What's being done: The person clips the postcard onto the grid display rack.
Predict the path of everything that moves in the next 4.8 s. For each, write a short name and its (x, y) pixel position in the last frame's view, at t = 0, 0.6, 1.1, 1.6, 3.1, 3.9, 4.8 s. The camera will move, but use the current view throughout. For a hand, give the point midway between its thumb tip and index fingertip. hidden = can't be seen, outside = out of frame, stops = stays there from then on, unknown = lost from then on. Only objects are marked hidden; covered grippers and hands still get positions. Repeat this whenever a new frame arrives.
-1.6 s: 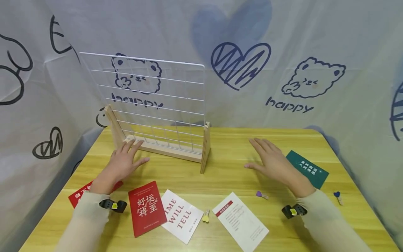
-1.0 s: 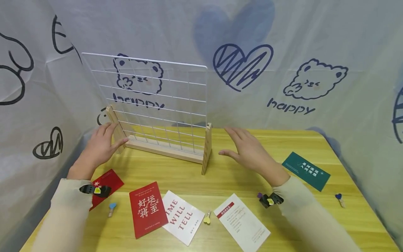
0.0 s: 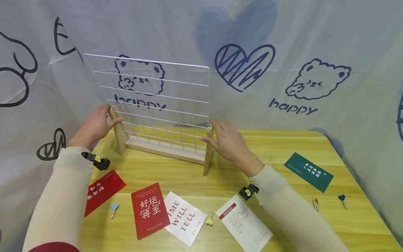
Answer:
white wire grid rack with wooden base: (161, 115) (161, 115) (169, 117) (178, 121) (216, 131) (231, 135) (232, 137)
left hand: (119, 111) (120, 110) (125, 113) (131, 121) (159, 135) (172, 138) (171, 142)
right hand: (205, 128) (207, 128) (220, 129) (230, 131) (270, 139) (286, 147) (285, 145)

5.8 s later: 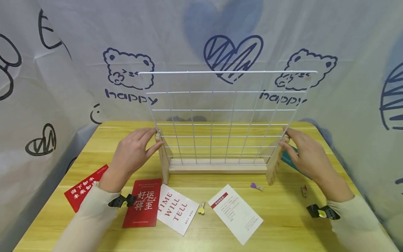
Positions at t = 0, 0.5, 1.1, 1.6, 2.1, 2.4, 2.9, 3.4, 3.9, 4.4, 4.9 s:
left hand: (161, 138) (166, 145) (195, 165) (211, 180) (224, 189) (228, 193) (228, 195) (226, 197) (226, 199) (230, 196) (231, 192)
right hand: (276, 137) (278, 142) (268, 158) (253, 172) (248, 178) (247, 180) (247, 182) stops

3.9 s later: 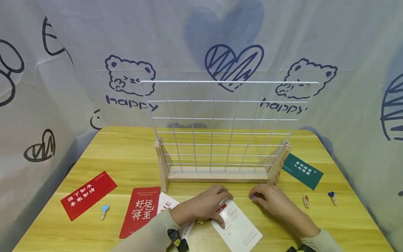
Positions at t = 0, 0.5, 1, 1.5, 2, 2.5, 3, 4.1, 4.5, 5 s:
white postcard with red header stripe: (236, 225) (239, 224) (241, 223) (240, 212) (242, 195) (248, 183) (254, 164) (269, 132) (273, 124) (270, 119)
purple heart wooden clip: (254, 197) (253, 198) (254, 197) (257, 185) (262, 175) (268, 161) (278, 144) (285, 108) (291, 95) (283, 94)
left hand: (227, 208) (230, 205) (231, 200) (227, 196) (231, 186) (236, 166) (243, 152) (260, 118) (264, 108) (265, 101)
right hand: (247, 194) (246, 195) (247, 193) (250, 183) (255, 174) (262, 161) (271, 142) (280, 106) (289, 91) (280, 89)

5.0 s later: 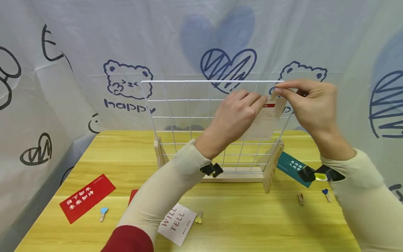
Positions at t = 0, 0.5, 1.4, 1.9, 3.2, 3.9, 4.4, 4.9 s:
left hand: (258, 101) (257, 102) (256, 101) (256, 102) (256, 106) (255, 118) (243, 133) (217, 143)
right hand: (272, 89) (268, 92) (266, 92) (265, 92) (266, 95) (272, 104) (284, 114) (299, 127)

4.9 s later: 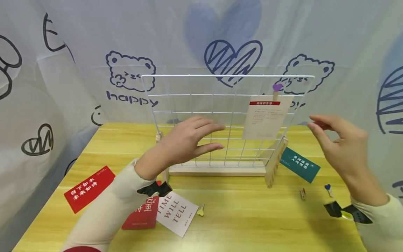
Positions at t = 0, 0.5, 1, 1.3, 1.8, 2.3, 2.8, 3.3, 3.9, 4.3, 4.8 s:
left hand: (221, 138) (191, 150) (172, 161) (165, 167) (158, 176) (153, 181) (150, 187) (148, 187) (148, 188) (148, 187) (147, 184)
right hand: (304, 123) (307, 137) (308, 154) (303, 163) (297, 172) (292, 177) (291, 181) (290, 182) (293, 183) stops

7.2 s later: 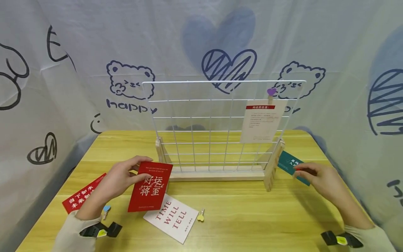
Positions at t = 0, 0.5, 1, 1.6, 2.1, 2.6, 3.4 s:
dark red postcard with four large Chinese characters: (150, 186) (160, 177) (169, 172) (180, 161) (191, 150) (204, 141) (218, 130)
red heart wooden clip: (297, 172) (290, 161) (282, 148) (271, 135) (261, 125) (255, 116) (243, 105)
left hand: (152, 167) (160, 160) (167, 155) (176, 145) (186, 133) (196, 124) (211, 113)
right hand: (288, 167) (284, 157) (278, 145) (266, 132) (258, 123) (253, 112) (240, 100)

